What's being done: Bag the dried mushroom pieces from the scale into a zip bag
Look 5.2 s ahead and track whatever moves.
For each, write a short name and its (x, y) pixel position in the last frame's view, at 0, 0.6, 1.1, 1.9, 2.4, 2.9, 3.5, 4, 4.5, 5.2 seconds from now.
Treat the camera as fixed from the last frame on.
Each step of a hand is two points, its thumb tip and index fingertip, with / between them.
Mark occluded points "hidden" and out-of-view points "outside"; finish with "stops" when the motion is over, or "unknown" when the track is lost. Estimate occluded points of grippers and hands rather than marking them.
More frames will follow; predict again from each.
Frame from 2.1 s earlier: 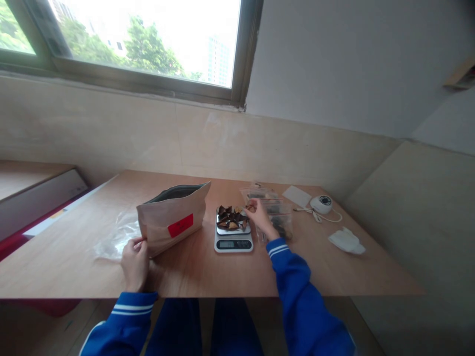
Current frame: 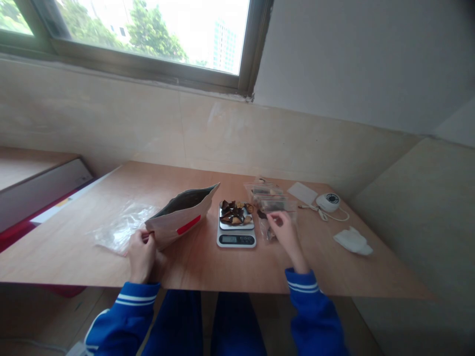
brown paper pouch with red label: (181, 217) (174, 209) (173, 204) stops
clear zip bag: hidden hidden hidden (129, 223) (225, 238) (227, 252) (220, 245) (210, 222) (210, 229) (210, 230)
single dark dried mushroom piece: (262, 215) (265, 259) (269, 256) stops
left hand: (153, 233)/(151, 234) (149, 232)/(149, 233) (151, 234)/(149, 235) (134, 234)/(131, 238) (214, 286)/(219, 284) (230, 274)/(233, 252) (216, 253)/(213, 236) (203, 220)/(195, 207) (203, 228)/(199, 225) (201, 226)/(199, 224)
right hand: (267, 214)/(267, 219) (273, 255)/(272, 258) (293, 278)/(289, 271) (291, 290)/(285, 284) (246, 293)/(238, 265) (241, 266)/(231, 262) (222, 246)/(216, 248) (239, 221)/(239, 208) (240, 222)/(235, 215) (248, 208)/(247, 202)

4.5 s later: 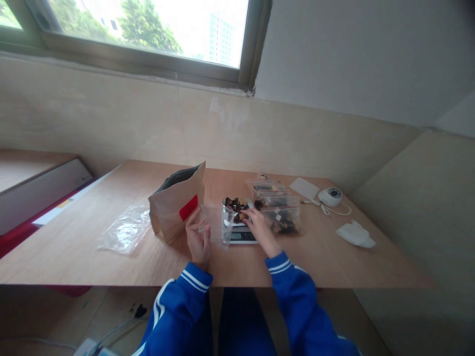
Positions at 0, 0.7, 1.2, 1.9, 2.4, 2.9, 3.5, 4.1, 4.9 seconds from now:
right hand: (244, 218)/(239, 212) (252, 205)/(250, 198) (219, 219)/(216, 212) (261, 199)/(251, 195) (258, 207)/(255, 204) (235, 193)/(233, 194) (232, 212)/(228, 204) (241, 207)/(238, 202) (246, 208)/(242, 204)

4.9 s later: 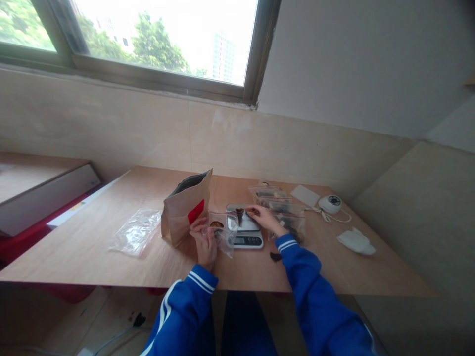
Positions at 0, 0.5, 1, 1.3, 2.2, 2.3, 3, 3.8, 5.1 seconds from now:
clear zip bag: (220, 232) (222, 233) (222, 237) (221, 236) (219, 234) (219, 233) (218, 235) (227, 231) (233, 242)
pile of dried mushroom pieces: (240, 213) (236, 203) (223, 222) (220, 228) (217, 230) (218, 230) (217, 234) (223, 234) (236, 254)
left hand: (208, 227)/(205, 229) (209, 227)/(206, 229) (210, 227)/(206, 227) (210, 227)/(206, 228) (205, 229)/(201, 230) (204, 229)/(200, 230) (205, 229)/(202, 229) (217, 237)/(206, 228) (214, 230)/(212, 224)
right hand: (249, 214)/(245, 210) (233, 204)/(231, 197) (217, 226)/(213, 214) (225, 226)/(216, 209) (234, 219)/(231, 209) (233, 220)/(229, 213) (220, 212)/(217, 212) (237, 224)/(233, 224) (259, 235)/(249, 233)

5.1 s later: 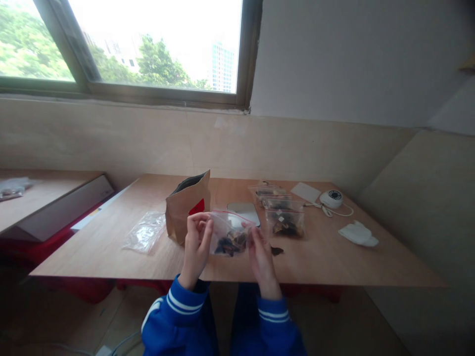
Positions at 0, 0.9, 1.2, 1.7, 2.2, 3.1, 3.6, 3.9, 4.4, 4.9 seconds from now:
clear zip bag: (229, 234) (245, 250) (250, 247) (243, 255) (247, 258) (239, 262) (238, 260) (236, 260) (236, 258) (240, 261)
pile of dried mushroom pieces: (231, 243) (251, 255) (257, 253) (244, 260) (247, 261) (238, 268) (236, 267) (234, 267) (236, 263) (239, 264)
left hand: (210, 223)/(209, 218) (221, 238)/(223, 238) (224, 241)/(227, 241) (212, 240)/(214, 238) (216, 243)/(218, 243) (210, 248)/(210, 248) (211, 247)/(211, 245) (209, 244)/(209, 245) (210, 244)/(211, 246) (213, 247)/(213, 247)
right hand: (254, 228)/(246, 227) (274, 238)/(268, 235) (274, 243)/(270, 235) (277, 243)/(273, 240) (283, 245)/(279, 246) (270, 251)/(265, 248) (266, 254)/(263, 250) (266, 251)/(264, 249) (272, 247)/(264, 243) (276, 246)/(271, 245)

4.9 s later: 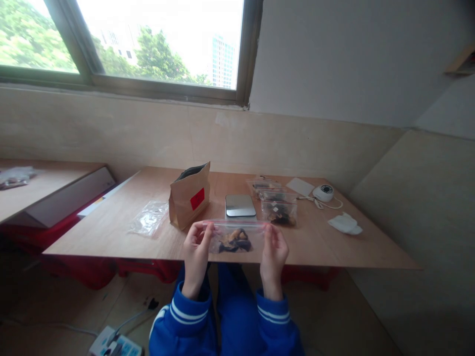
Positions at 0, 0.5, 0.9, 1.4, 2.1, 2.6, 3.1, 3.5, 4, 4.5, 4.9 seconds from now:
clear zip bag: (236, 238) (236, 237) (230, 239) (229, 243) (229, 242) (231, 246) stops
left hand: (213, 225)/(212, 226) (217, 228)/(219, 226) (212, 229)/(213, 227) (211, 231)/(212, 231) (215, 233)/(215, 233) (212, 235)/(211, 235) (217, 232)/(215, 233) (221, 233)/(221, 229) (219, 232)/(217, 233) (227, 236)/(228, 235) (223, 236)/(224, 236)
right hand: (268, 227)/(263, 227) (256, 227)/(252, 225) (251, 230)/(248, 228) (251, 233)/(247, 233) (249, 232)/(246, 227) (253, 232)/(251, 235) (255, 231)/(255, 234) (249, 231)/(246, 229) (248, 232)/(246, 235) (247, 232)/(245, 228) (242, 234)/(240, 236)

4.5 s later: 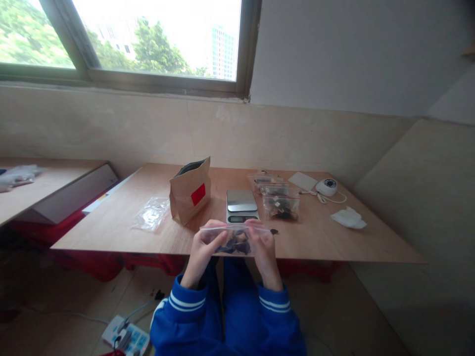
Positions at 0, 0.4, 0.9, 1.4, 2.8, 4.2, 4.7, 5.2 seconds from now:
clear zip bag: (234, 240) (233, 241) (233, 242) (230, 242) (231, 243) (284, 213) (277, 201) (278, 203)
pile of dried mushroom pieces: (235, 243) (233, 244) (234, 245) (231, 246) (230, 249) (285, 217) (278, 207) (279, 206)
left hand: (227, 232)/(228, 230) (223, 231)/(224, 232) (222, 230)/(223, 232) (226, 232)/(227, 233) (230, 230)/(231, 233) (162, 221)/(174, 224) (172, 223)/(169, 217) (192, 207)/(184, 196)
right hand: (248, 227)/(246, 224) (243, 229)/(241, 231) (245, 228)/(244, 234) (239, 231)/(237, 234) (234, 229)/(233, 231) (284, 217)/(299, 210) (272, 214)/(278, 206) (270, 231)/(266, 228)

